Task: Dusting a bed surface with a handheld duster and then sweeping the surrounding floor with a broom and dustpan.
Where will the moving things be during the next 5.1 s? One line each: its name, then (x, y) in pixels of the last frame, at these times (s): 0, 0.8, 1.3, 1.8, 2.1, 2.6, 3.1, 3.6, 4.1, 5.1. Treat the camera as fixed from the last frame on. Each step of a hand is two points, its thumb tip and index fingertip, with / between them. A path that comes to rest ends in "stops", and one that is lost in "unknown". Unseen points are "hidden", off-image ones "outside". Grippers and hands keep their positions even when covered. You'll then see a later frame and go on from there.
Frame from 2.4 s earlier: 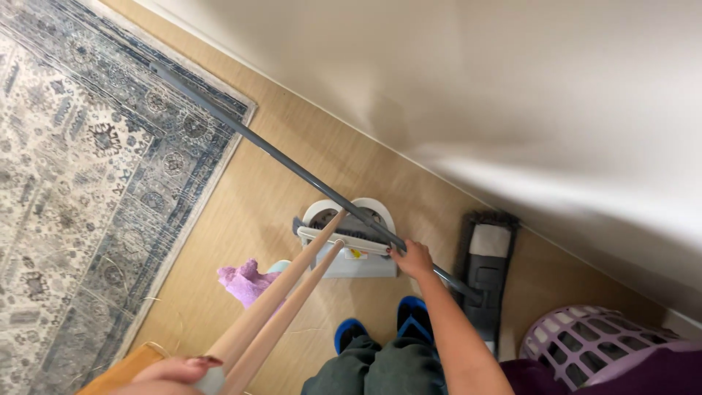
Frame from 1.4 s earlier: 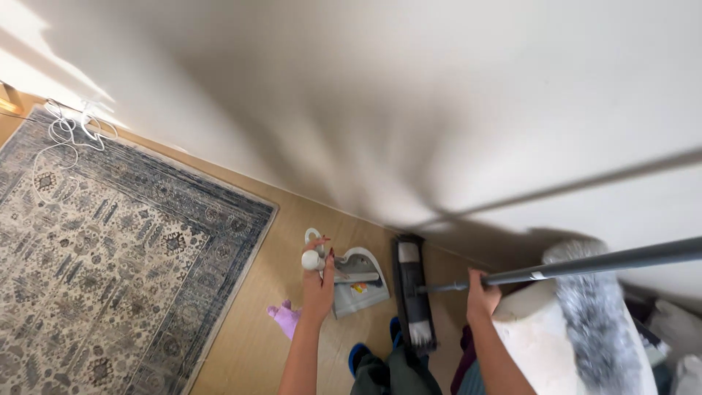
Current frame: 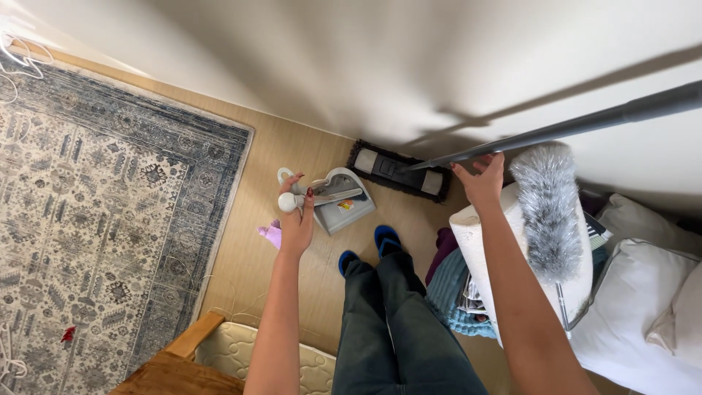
white long-handled dustpan: (343, 204) (354, 200) (350, 202) (339, 206) (334, 224) (322, 263) (322, 321) (323, 368) outside outside
broom with grey bristles: (335, 195) (343, 193) (338, 196) (331, 200) (328, 228) (323, 272) (332, 311) (332, 375) outside outside
left hand: (310, 193)/(299, 177) (309, 195)/(296, 178) (307, 200)/(296, 186) (310, 209)/(294, 196) (346, 251)/(329, 238) (378, 326)/(346, 330) outside outside outside outside
right hand: (453, 165)/(489, 148) (531, 174)/(576, 178) (508, 189)/(560, 178) (415, 234)/(420, 220) (370, 256)/(358, 265) (358, 275)/(346, 297) (365, 344)/(368, 350) outside/(396, 393) outside (299, 344)/(303, 330)

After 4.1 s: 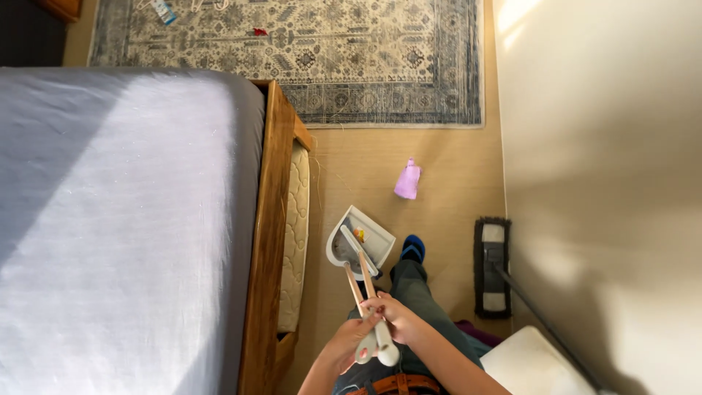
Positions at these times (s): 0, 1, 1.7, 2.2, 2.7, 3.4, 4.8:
white long-handled dustpan: (360, 241) (344, 172) (370, 137) hidden hidden hidden (267, 298)
broom with grey bristles: (361, 251) (347, 180) (370, 140) hidden hidden hidden (264, 304)
light blue spray bottle with purple cloth: (408, 180) (408, 180) (408, 180) (408, 184) (413, 180) (298, 160) (183, 222)
left hand: (375, 310)/(384, 327) (359, 217)/(364, 229) (354, 191)/(369, 199) unknown
right hand: (365, 302)/(371, 298) (392, 218)/(392, 219) (426, 203)/(433, 200) (404, 186)/(417, 184) (414, 183)/(424, 179) (293, 160)/(304, 149) (296, 294)/(300, 304)

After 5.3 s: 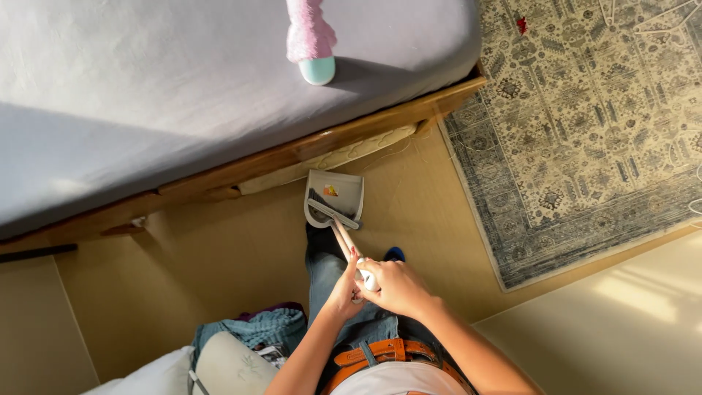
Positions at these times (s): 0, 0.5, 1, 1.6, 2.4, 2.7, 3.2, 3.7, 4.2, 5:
white long-handled dustpan: (335, 199) (382, 237) (361, 259) (371, 250) (365, 240) (358, 241) (366, 236) (380, 237) (384, 241) (405, 249)
broom with grey bristles: (333, 214) (389, 261) (365, 292) (413, 266) (460, 251) (459, 234) (456, 192) (466, 218) (439, 236) (527, 319)
left hand: (352, 252)/(370, 265) (404, 270)/(414, 290) (412, 284)/(425, 298) (341, 314)/(356, 318) (339, 310)/(341, 312) (332, 306)/(337, 308) (332, 304)/(337, 305) (342, 304)/(340, 308) (342, 283)/(339, 289) (351, 277)/(350, 285)
right hand: (357, 287)/(364, 269) (433, 312)/(425, 291) (449, 329)/(430, 306) (540, 322)/(528, 299) (473, 328)/(477, 320) (470, 326)/(475, 324) (448, 277)/(455, 260) (485, 342)/(488, 323) (416, 337)/(422, 316) (479, 374)/(484, 369)

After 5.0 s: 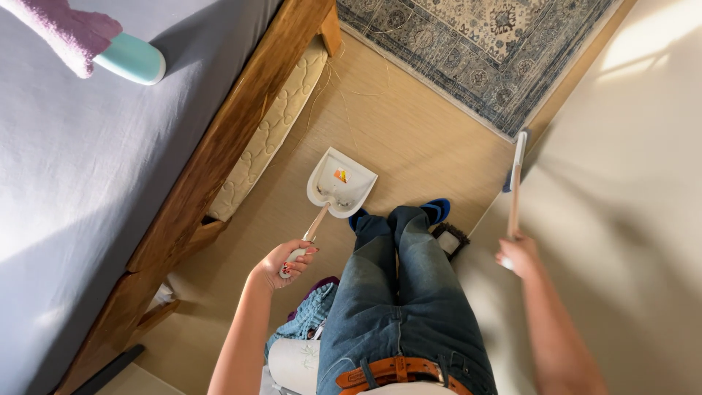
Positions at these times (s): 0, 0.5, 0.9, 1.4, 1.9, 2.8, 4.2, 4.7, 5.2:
white long-handled dustpan: (341, 183) (370, 164) (372, 156) (370, 154) (363, 158) (355, 160) (371, 149) (375, 159) (371, 171)
broom with grey bristles: (518, 162) (388, 105) (548, 138) (466, 134) (445, 139) (387, 139) (429, 19) (403, 107) (385, 149)
left hand: (307, 243)/(311, 251) (343, 219)/(337, 225) (342, 201)/(337, 210) (343, 201)/(339, 209) (342, 197)/(337, 204) (343, 196)/(341, 204) (379, 186)/(386, 190) (384, 185)/(389, 188) (387, 193)/(393, 195)
right hand: (501, 242)/(507, 234) (443, 248)/(446, 229) (509, 225)/(515, 218) (503, 254)/(506, 238) (441, 232)/(439, 230) (432, 235)/(433, 218) (487, 105)/(488, 108) (557, 147)/(545, 141) (469, 198)/(464, 192)

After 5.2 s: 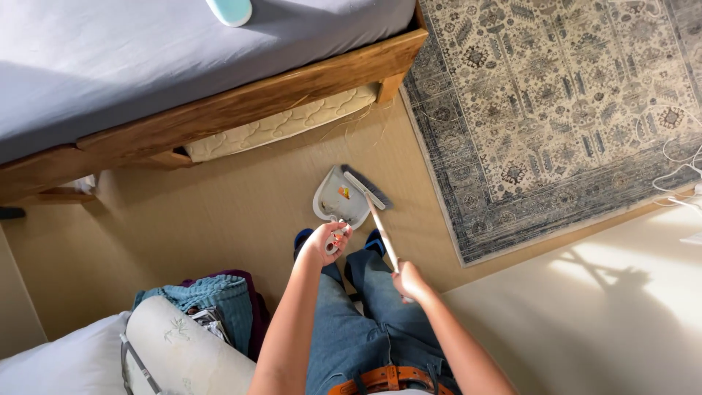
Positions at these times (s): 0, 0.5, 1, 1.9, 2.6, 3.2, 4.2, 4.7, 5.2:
white long-handled dustpan: (342, 197) (320, 205) (304, 206) (278, 198) (232, 208) (279, 191) (231, 219) (214, 227) (213, 224)
broom with grey bristles: (365, 190) (444, 169) (335, 205) (298, 179) (348, 142) (358, 158) (278, 170) (281, 163) (207, 166)
left hand: (342, 223)/(345, 227) (326, 240)/(321, 247) (308, 244)/(304, 250) (264, 250)/(258, 255) (222, 294)/(221, 299) (272, 251)/(272, 255) (225, 268)/(224, 272) (230, 260)/(228, 269) (232, 262)/(231, 269)
right hand: (399, 271)/(399, 265) (457, 246)/(456, 245) (416, 288)/(412, 283) (374, 277)/(377, 262) (396, 209)/(395, 205) (370, 235)/(372, 233) (306, 254)/(310, 247) (342, 224)/(345, 227) (266, 237)/(272, 229)

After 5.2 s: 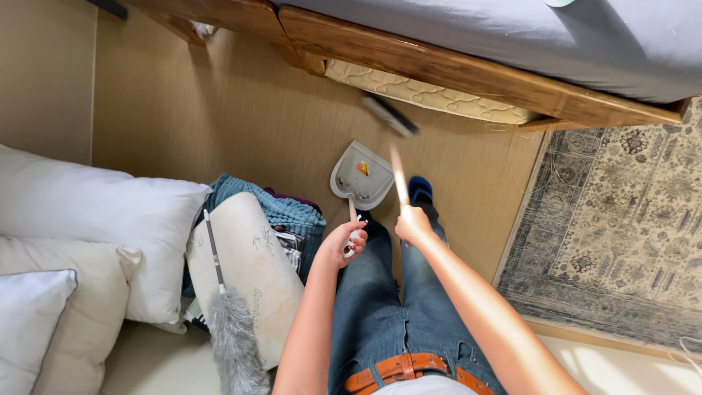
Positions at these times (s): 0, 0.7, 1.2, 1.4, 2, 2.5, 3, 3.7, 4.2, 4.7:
white long-handled dustpan: (363, 176) (358, 189) (376, 200) (374, 208) (356, 237) (359, 259) (392, 278) (430, 335) (437, 348) (442, 344)
broom with grey bristles: (389, 116) (409, 118) (463, 172) (400, 189) (409, 182) (283, 139) (384, 274) (349, 271) (387, 345) (419, 329)
left hand: (362, 222)/(358, 229) (378, 253)/(377, 261) (383, 251)/(379, 257) (380, 248)/(376, 254) (387, 292)/(395, 300) (428, 307)/(440, 312) (440, 298)/(453, 300) (493, 352)/(515, 352) (503, 369)/(522, 369) (492, 364)/(510, 363)
right hand: (406, 219)/(410, 213) (544, 206)/(528, 186) (491, 243)/(496, 247) (465, 272)/(469, 266) (547, 254)/(539, 224) (411, 134)/(397, 117) (485, 209)/(462, 204) (446, 238)/(427, 231) (490, 277)/(459, 272) (501, 280)/(482, 276)

